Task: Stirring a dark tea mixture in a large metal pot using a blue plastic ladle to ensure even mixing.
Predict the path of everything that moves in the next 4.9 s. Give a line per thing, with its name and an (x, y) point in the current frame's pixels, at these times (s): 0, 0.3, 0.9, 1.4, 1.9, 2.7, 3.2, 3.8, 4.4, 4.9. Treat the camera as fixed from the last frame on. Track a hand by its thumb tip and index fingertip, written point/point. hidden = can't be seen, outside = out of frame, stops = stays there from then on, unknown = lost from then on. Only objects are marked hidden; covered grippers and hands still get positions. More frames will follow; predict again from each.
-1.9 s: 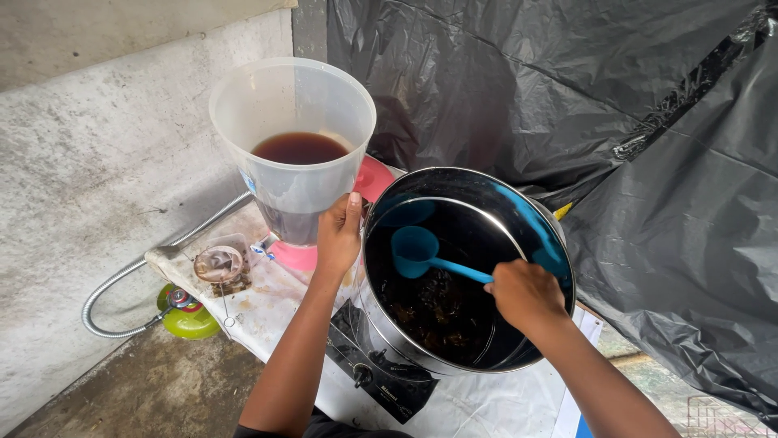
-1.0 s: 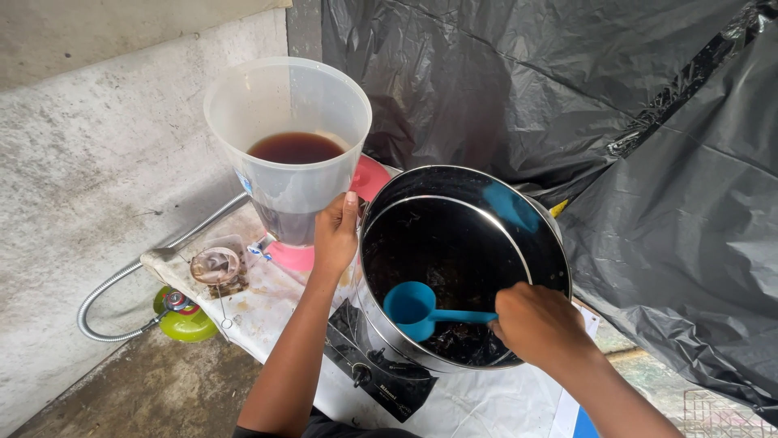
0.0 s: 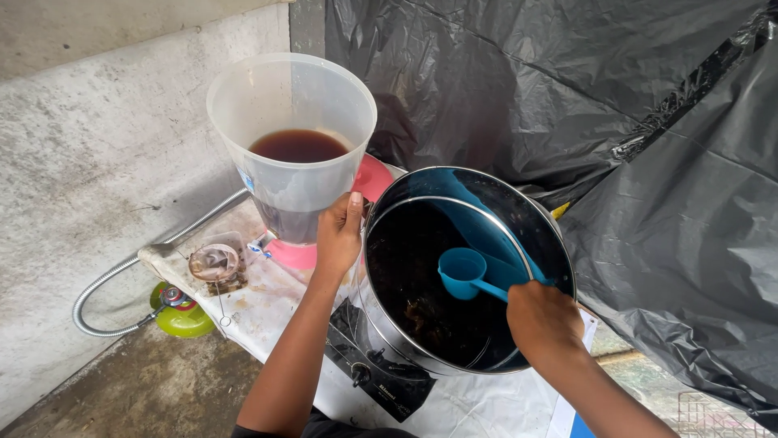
blue plastic ladle: (477, 282) (464, 313) (439, 249) (446, 245) (444, 248) (436, 256) (436, 257) (443, 252) stops
right hand: (532, 313)/(525, 323) (533, 328)/(528, 343) (516, 301)/(520, 292) (530, 304)/(528, 290) (523, 302)/(526, 289) (514, 301)/(520, 284) (513, 300)/(519, 288) (521, 296)/(526, 285) (524, 298)/(534, 282) (527, 293)/(527, 285)

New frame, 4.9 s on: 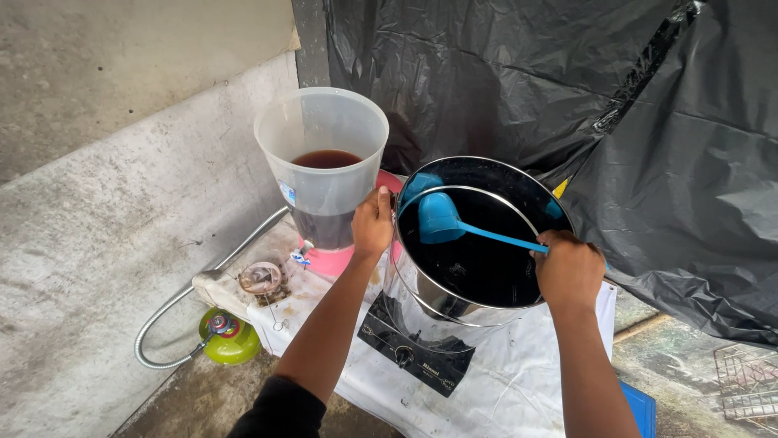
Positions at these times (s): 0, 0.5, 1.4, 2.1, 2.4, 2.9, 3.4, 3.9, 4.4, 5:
blue plastic ladle: (463, 226) (459, 229) (457, 228) (471, 236) (484, 247) (491, 276) (443, 264) (465, 243) (490, 278) (453, 250)
right hand: (541, 252)/(540, 244) (532, 255)/(536, 243) (534, 259)/(535, 241) (518, 257)/(529, 274) (526, 260)/(534, 281) (539, 274)/(539, 293) (497, 265)/(506, 274) (508, 255)/(522, 266) (536, 280)/(543, 289) (506, 258)/(508, 267)

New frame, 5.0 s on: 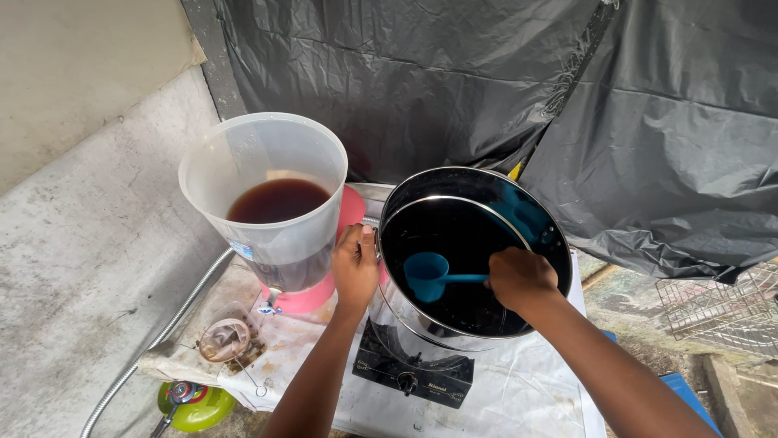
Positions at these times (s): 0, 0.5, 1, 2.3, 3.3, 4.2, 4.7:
blue plastic ladle: (445, 277) (472, 270) (482, 302) (478, 289) (475, 276) (475, 268) (469, 259)
right hand: (503, 277)/(505, 284) (521, 275)/(519, 284) (535, 292)/(533, 295) (525, 286)/(521, 290) (547, 271)/(545, 286) (524, 281)/(519, 295) (537, 276)/(526, 282)

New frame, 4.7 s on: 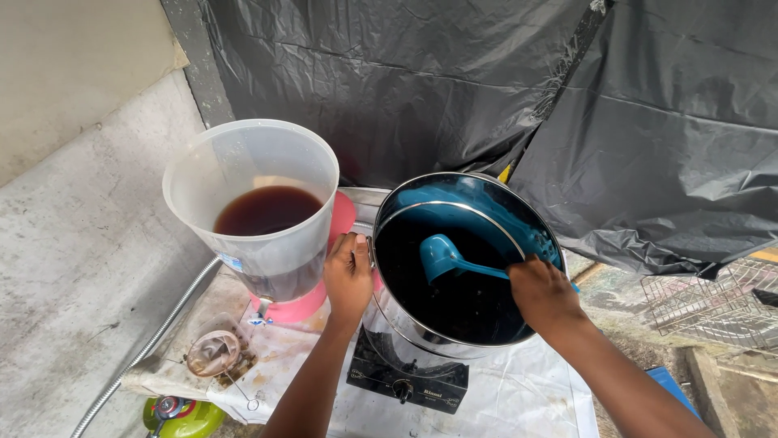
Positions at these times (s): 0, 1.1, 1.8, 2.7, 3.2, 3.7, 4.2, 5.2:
blue plastic ladle: (462, 264) (430, 293) (438, 266) (459, 323) (418, 285) (477, 285) (454, 320) (477, 302)
right hand: (530, 281)/(520, 287) (498, 293)/(499, 298) (481, 275)/(494, 287) (512, 306)/(521, 315) (474, 283)/(484, 293) (518, 283)/(522, 296) (511, 296)/(511, 303) (524, 296)/(524, 306)

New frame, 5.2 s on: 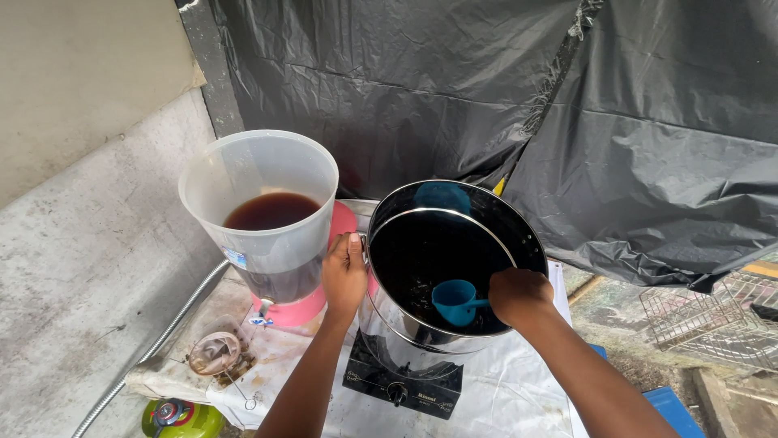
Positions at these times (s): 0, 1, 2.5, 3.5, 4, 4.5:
blue plastic ladle: (468, 303) (410, 286) (451, 276) (449, 270) (443, 294) (430, 274)
right hand: (513, 296)/(513, 306) (461, 286)/(470, 299) (512, 283)/(516, 297) (511, 282)/(508, 284) (487, 289)/(488, 300) (494, 281)/(495, 295)

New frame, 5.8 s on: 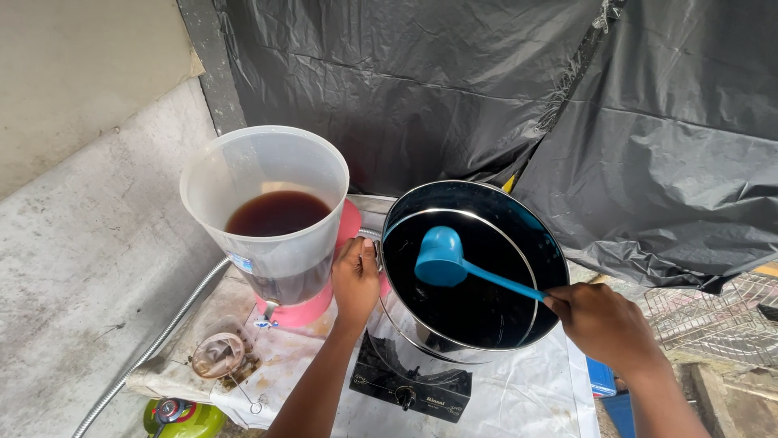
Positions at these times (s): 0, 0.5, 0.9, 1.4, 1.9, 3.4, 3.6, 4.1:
blue plastic ladle: (466, 265) (432, 278) (423, 291) (423, 286) (435, 267) (422, 286) (432, 275) (469, 277)
right hand: (551, 298)/(542, 309) (503, 275)/(506, 295) (467, 280)/(481, 293) (473, 274)/(489, 292) (478, 260)/(501, 271) (471, 270)/(489, 284) (480, 265)/(497, 278) (510, 267)/(516, 274)

